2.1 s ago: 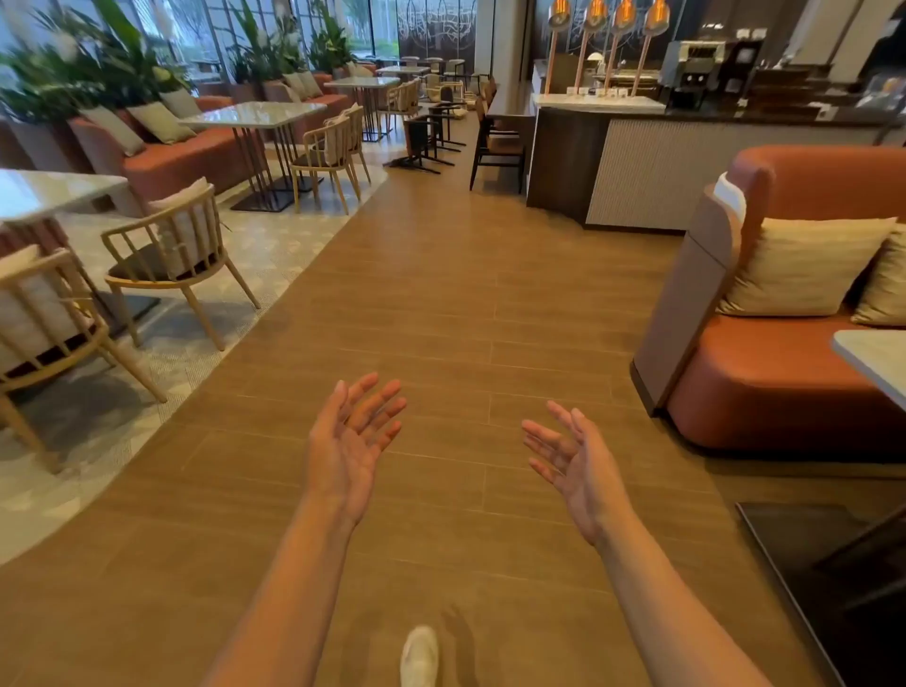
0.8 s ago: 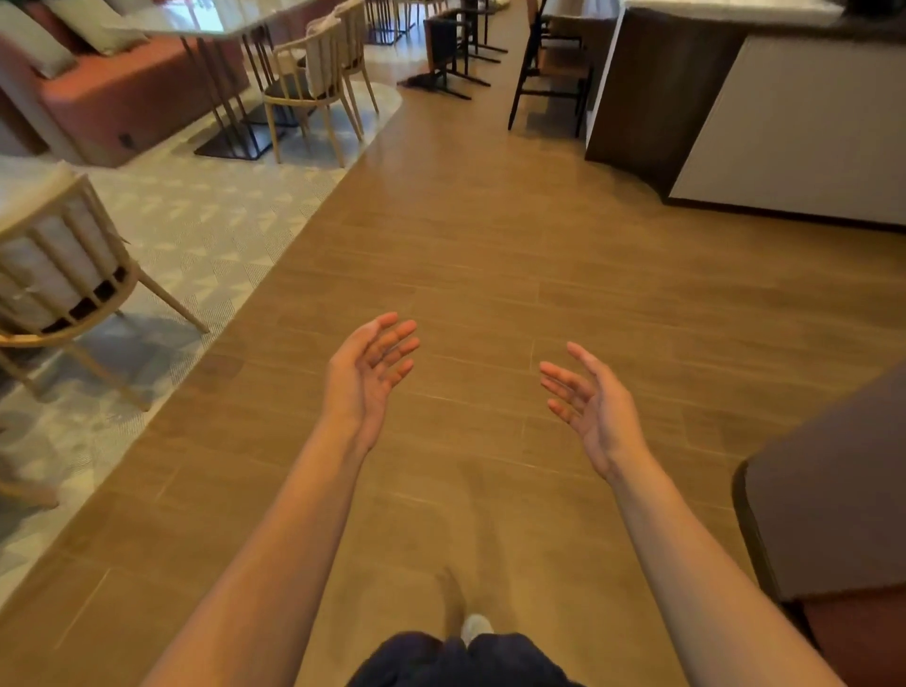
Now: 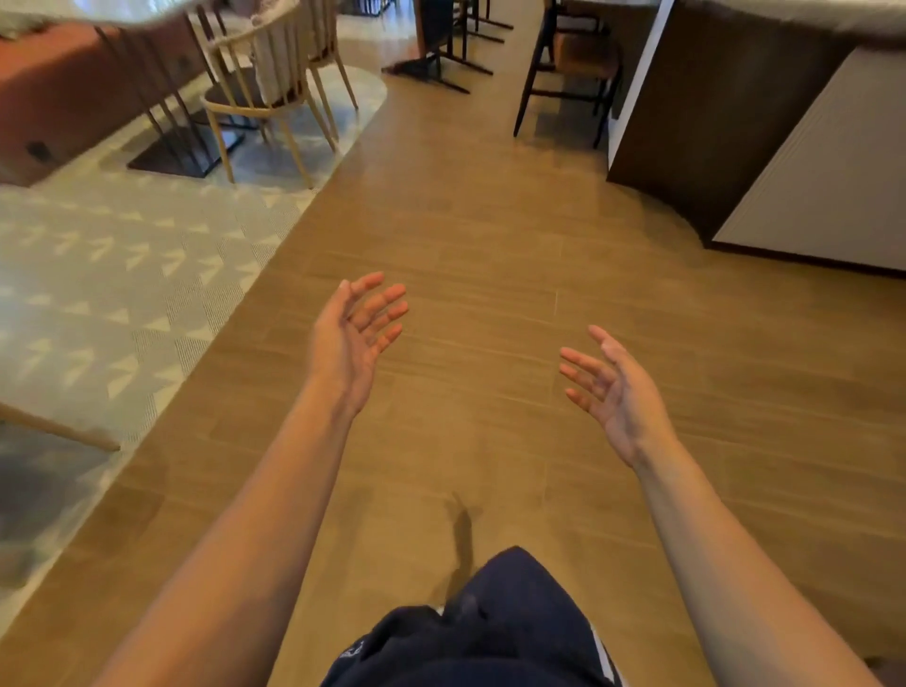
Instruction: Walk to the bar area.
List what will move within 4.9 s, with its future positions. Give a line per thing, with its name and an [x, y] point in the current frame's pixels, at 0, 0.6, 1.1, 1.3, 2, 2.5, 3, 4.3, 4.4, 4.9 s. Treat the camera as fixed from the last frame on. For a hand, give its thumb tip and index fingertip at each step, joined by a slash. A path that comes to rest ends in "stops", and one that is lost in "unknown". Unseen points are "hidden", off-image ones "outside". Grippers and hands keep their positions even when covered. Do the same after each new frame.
left hand: [351, 280]/[389, 278] [451, 84]/[469, 90] [463, 14]/[472, 17] outside outside outside outside outside outside outside
right hand: [601, 344]/[588, 327] [591, 112]/[579, 110] [535, 27]/[526, 28] outside outside outside outside outside outside outside

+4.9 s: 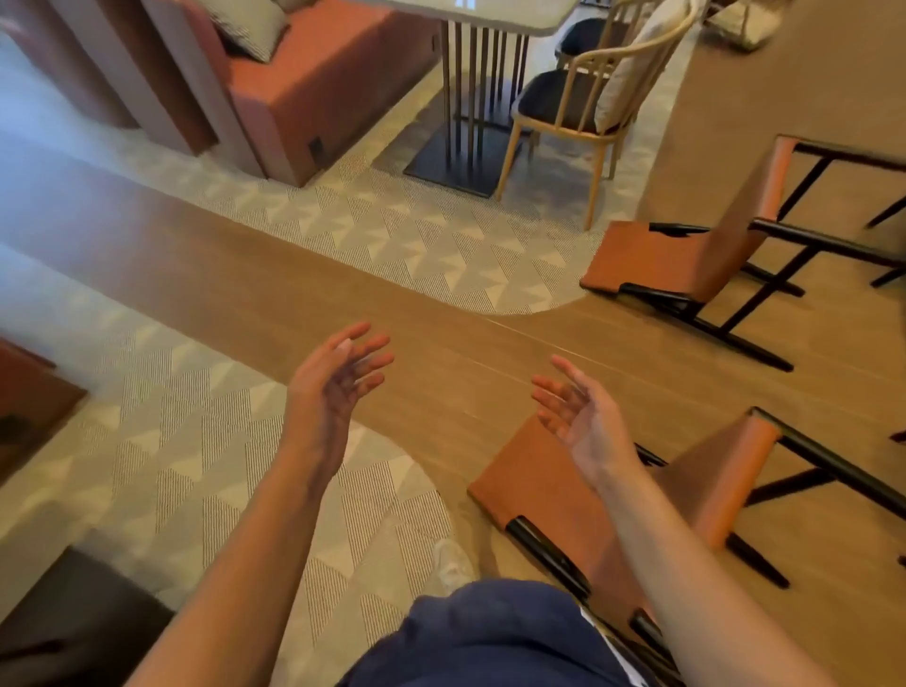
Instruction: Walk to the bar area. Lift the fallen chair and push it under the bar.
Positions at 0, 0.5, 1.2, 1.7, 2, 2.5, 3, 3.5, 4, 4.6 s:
left hand: [350, 342]/[372, 325] [382, 192]/[397, 182] [526, 153]/[543, 154] [605, 185]/[622, 189] [591, 250]/[614, 251] [549, 373]/[567, 380] [531, 419]/[550, 430] [527, 426]/[540, 440] stops
right hand: [570, 370]/[548, 360] [514, 250]/[506, 241] [571, 250]/[578, 245] [611, 272]/[626, 271] [588, 308]/[603, 319] [534, 405]/[549, 416] [523, 433]/[541, 446] [511, 447]/[535, 453] stops

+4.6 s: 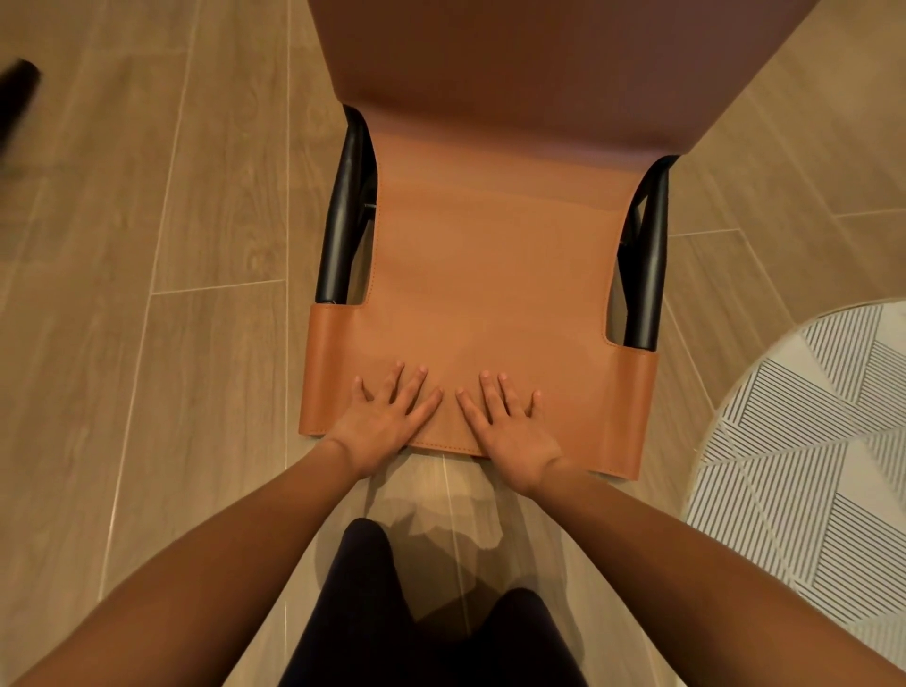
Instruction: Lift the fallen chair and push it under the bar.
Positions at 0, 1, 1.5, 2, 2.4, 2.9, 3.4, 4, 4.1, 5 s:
orange leather chair with black frame: [512, 149] outside outside outside outside outside outside outside outside outside
right hand: [500, 434]/[464, 384] outside unknown

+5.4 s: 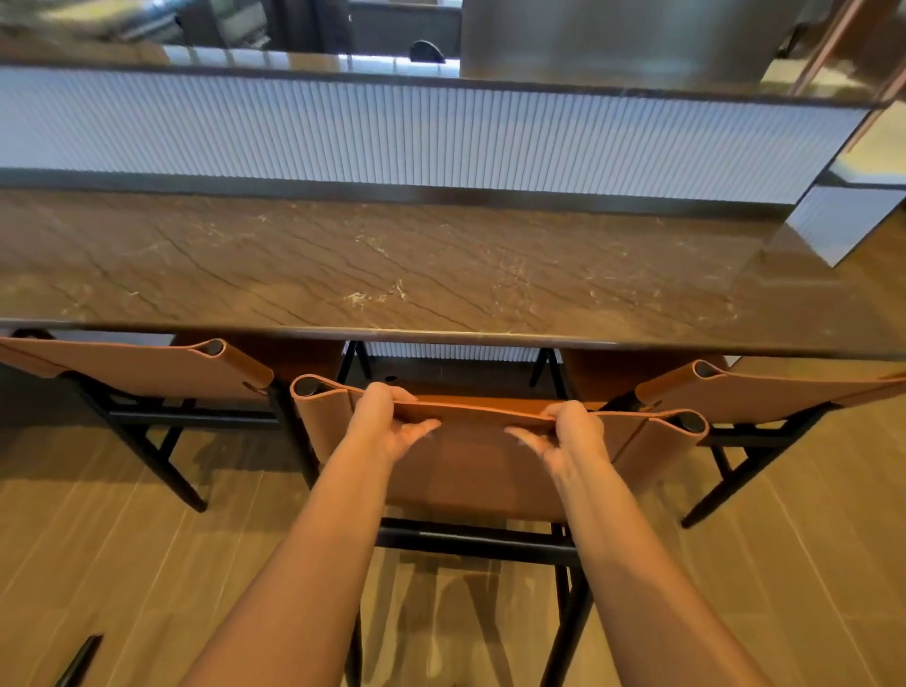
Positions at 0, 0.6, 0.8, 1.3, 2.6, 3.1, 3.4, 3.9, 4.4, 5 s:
orange leather chair with black frame: [478, 460] [477, 383] [477, 358] [462, 365] [461, 360] [459, 368] [455, 377] [458, 385] [453, 382] [471, 407]
left hand: [414, 409]/[414, 393] [423, 319]/[425, 303] [420, 302]/[419, 288] [411, 345]/[411, 336] [415, 334]/[415, 324] [418, 339]/[425, 347] [417, 360]/[423, 369] [410, 369]/[418, 369] [405, 356]/[405, 368] [317, 445]/[313, 440]
right hand: [537, 419]/[548, 404] [530, 330]/[540, 323] [526, 315]/[536, 305] [507, 345]/[516, 339] [504, 336]/[505, 331] [502, 345]/[505, 340] [504, 363]/[514, 359] [499, 372]/[510, 369] [505, 365]/[508, 377] [443, 385]/[418, 396]

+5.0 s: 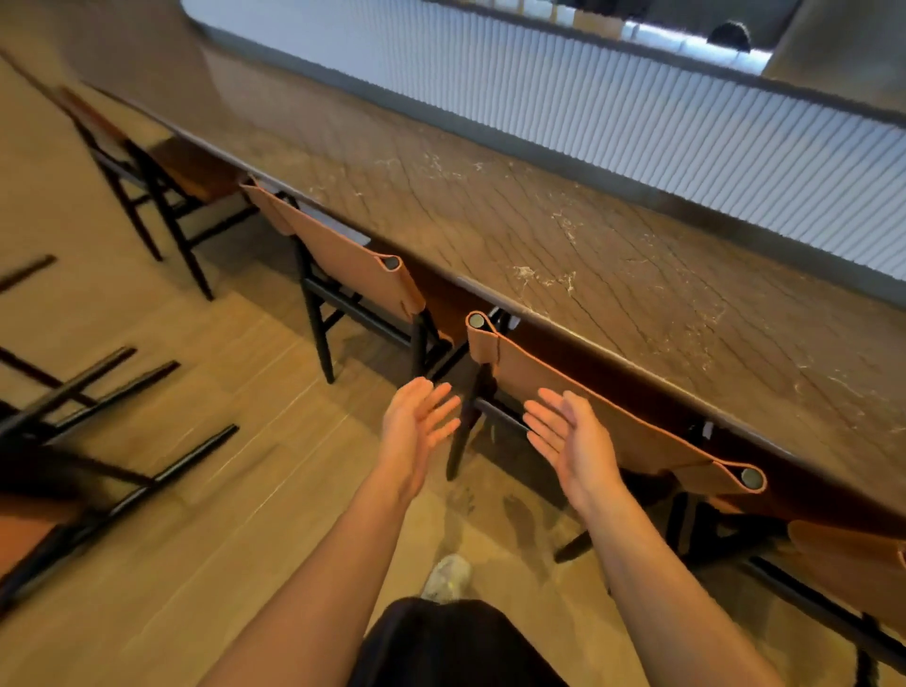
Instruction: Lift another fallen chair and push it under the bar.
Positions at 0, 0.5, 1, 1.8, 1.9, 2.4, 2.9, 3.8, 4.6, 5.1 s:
left hand: [429, 384]/[429, 378] [116, 502]/[110, 482] outside outside outside outside outside outside outside outside
right hand: [566, 394]/[536, 390] [291, 427]/[278, 427] outside outside outside outside outside outside outside outside

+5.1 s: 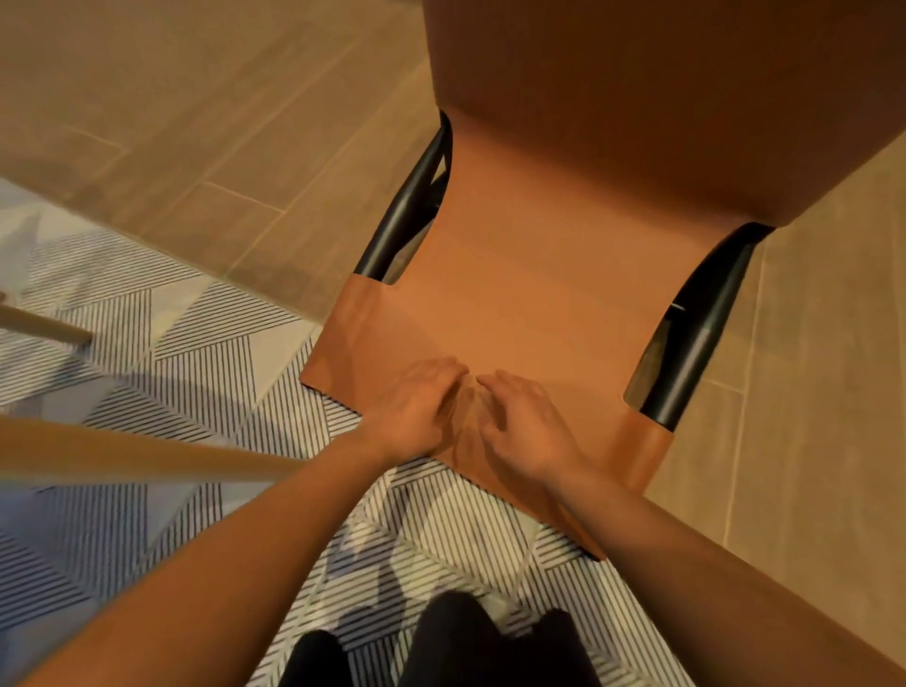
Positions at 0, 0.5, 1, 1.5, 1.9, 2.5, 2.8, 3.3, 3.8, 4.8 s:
orange leather chair with black frame: [595, 184] [596, 190] [596, 186] [640, 136] outside outside outside outside outside outside
left hand: [450, 415]/[465, 360] [443, 450]/[463, 382] [415, 433]/[459, 382] [429, 428]/[495, 381] [716, 135]/[815, 88] unknown
right hand: [480, 417]/[478, 371] [463, 467]/[473, 387] [467, 473]/[472, 391] [526, 478]/[514, 386] outside/[900, 130] unknown

